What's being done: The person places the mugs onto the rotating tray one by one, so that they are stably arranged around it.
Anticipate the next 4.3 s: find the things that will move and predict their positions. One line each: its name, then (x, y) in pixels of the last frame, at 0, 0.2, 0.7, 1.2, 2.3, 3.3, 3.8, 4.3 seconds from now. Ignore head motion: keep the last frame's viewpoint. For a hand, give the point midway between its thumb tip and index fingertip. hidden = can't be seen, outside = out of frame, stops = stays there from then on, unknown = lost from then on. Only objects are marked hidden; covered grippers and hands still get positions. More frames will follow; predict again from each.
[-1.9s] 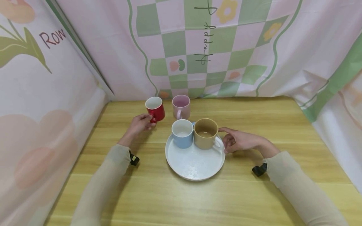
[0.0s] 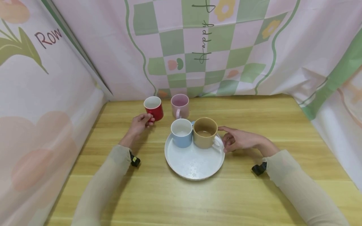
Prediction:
red mug with white interior: (154, 109) (154, 109) (153, 111) (151, 112) (152, 121) (159, 134) (170, 140) (182, 145)
left hand: (159, 115) (159, 115) (157, 117) (154, 120) (152, 133) (156, 150) (165, 156) (176, 161)

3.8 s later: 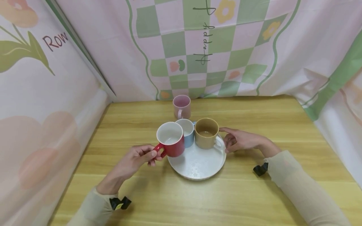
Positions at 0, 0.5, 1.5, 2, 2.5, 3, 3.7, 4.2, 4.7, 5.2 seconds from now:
red mug with white interior: (171, 139) (183, 144) (204, 153) (208, 155) (210, 154) (209, 154) (211, 155) stops
left hand: (167, 155) (177, 161) (198, 167) (202, 168) (205, 168) (204, 166) (206, 166) (208, 167) (199, 157) (190, 149)

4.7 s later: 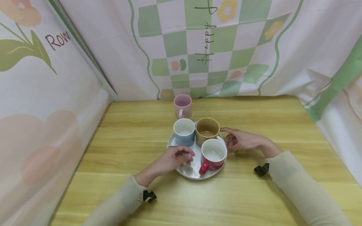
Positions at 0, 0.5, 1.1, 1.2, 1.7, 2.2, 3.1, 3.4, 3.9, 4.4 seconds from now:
left hand: (200, 157) (191, 148) (181, 139) (179, 136) (172, 125) (173, 120) (183, 115) (185, 114) (188, 114) (184, 113)

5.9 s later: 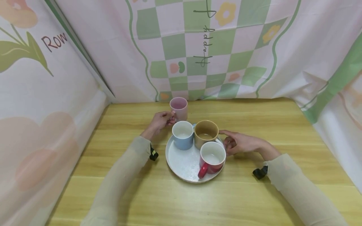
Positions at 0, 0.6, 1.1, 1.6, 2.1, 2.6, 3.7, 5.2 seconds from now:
pink mug: (179, 109) (177, 108) (173, 111) (169, 114) (164, 116) (160, 121) (161, 136) (186, 151)
left hand: (182, 114) (180, 113) (175, 116) (171, 121) (165, 123) (159, 130) (154, 146) (179, 160)

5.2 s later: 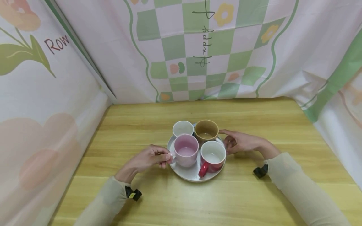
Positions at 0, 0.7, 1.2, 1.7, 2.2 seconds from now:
left hand: (179, 159) (181, 161) (180, 159) (179, 154) (174, 150)

